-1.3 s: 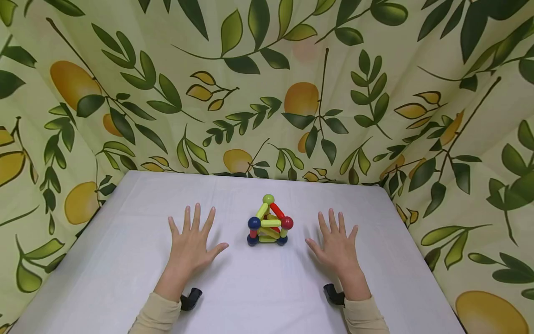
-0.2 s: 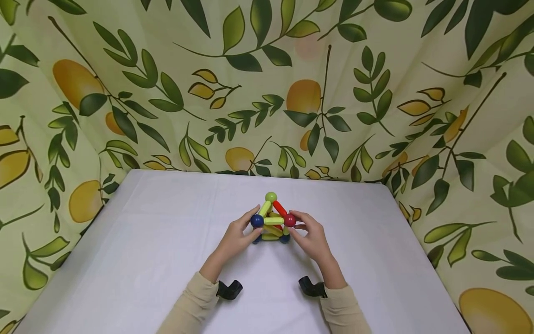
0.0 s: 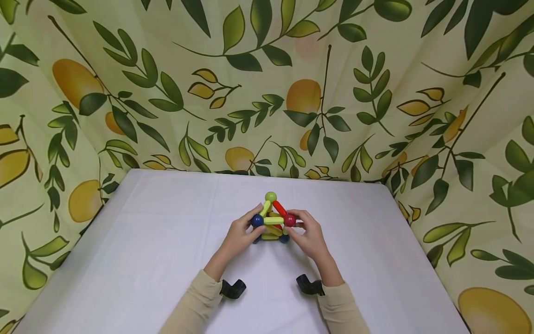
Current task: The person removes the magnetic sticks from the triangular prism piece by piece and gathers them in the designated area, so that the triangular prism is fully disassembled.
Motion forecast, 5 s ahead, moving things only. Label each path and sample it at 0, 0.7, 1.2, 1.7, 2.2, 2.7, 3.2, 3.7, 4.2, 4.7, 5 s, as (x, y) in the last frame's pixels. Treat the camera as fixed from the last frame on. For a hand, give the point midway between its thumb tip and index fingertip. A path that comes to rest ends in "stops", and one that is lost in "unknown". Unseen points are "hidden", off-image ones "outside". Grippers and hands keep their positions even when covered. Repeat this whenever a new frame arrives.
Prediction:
red magnetic ball: (290, 220) (289, 220) (290, 219) (294, 217) (298, 215) (305, 214) (305, 204) stops
right hand: (288, 222) (287, 221) (288, 220) (292, 217) (298, 215) (306, 212) (306, 204) (306, 202) (308, 202) (310, 204) (297, 210)

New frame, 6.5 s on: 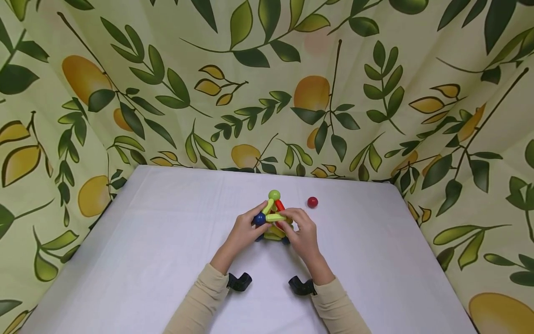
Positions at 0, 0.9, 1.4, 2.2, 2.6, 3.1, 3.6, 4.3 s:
short light green magnetic stick: (276, 217) (311, 206) (325, 212) stops
right hand: (282, 219) (320, 209) (335, 211) (335, 211) (339, 210) (336, 206) (301, 207) (283, 212)

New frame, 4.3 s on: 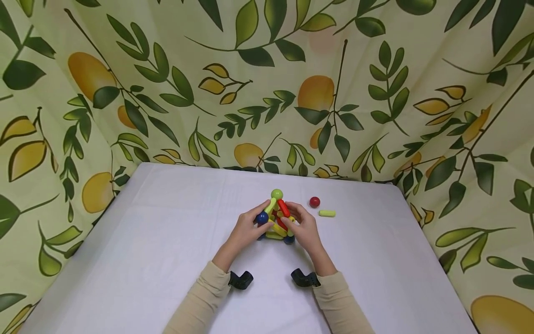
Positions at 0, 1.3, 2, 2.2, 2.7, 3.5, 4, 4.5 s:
short red magnetic stick: (284, 208) (296, 206) (331, 214) (329, 217) stops
right hand: (286, 211) (302, 208) (337, 215) (337, 218) (338, 219) (337, 214) (306, 225) (294, 230)

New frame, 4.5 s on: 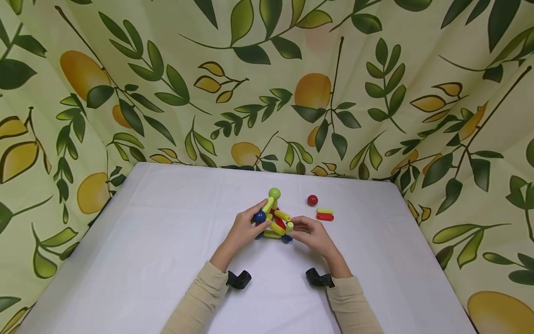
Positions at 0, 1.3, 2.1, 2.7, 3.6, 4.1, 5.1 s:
short light green magnetic stick: (290, 227) (305, 221) (326, 221) stops
long yellow magnetic stick: (283, 215) (283, 215) (283, 215) (283, 215) (283, 215) (283, 216) (298, 210)
right hand: (291, 229) (311, 221) (334, 222) (336, 225) (311, 217) (289, 221) (310, 212)

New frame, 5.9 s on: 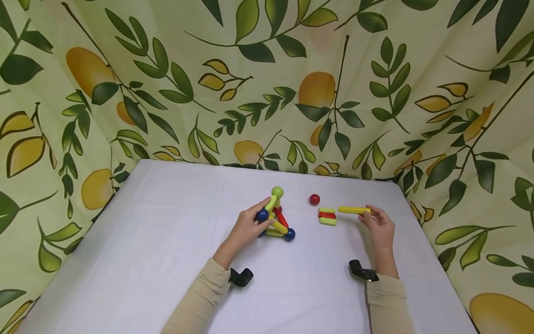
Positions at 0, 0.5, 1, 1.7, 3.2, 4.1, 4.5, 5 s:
magnetic toy prism frame: (276, 222) (276, 222) (276, 221) (267, 223) (268, 234) stops
light green magnetic ball: (277, 192) (277, 192) (277, 192) (278, 192) (290, 217) (302, 211) (301, 209) (297, 201)
short light green magnetic stick: hidden hidden hidden (277, 203) (286, 230) stops
right hand: (370, 210) (374, 214) (372, 215) (375, 213) (286, 219) (303, 210) (301, 209) (299, 201)

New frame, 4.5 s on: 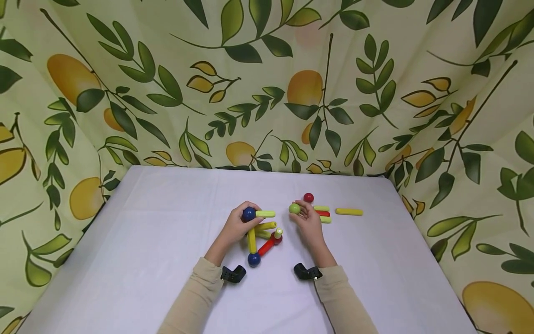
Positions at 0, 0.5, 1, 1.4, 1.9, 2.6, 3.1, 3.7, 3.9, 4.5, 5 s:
light green magnetic ball: (295, 209) (290, 200) (289, 201) stops
short light green magnetic stick: (279, 234) (279, 234) (279, 234) (279, 234) (279, 234) (278, 233) (279, 233) (297, 220) (315, 217) (323, 223) (321, 224)
right hand: (295, 209) (292, 200) (292, 200) (293, 201) (296, 205) (278, 233) (281, 233) (306, 220) (324, 218) (333, 223) (333, 225)

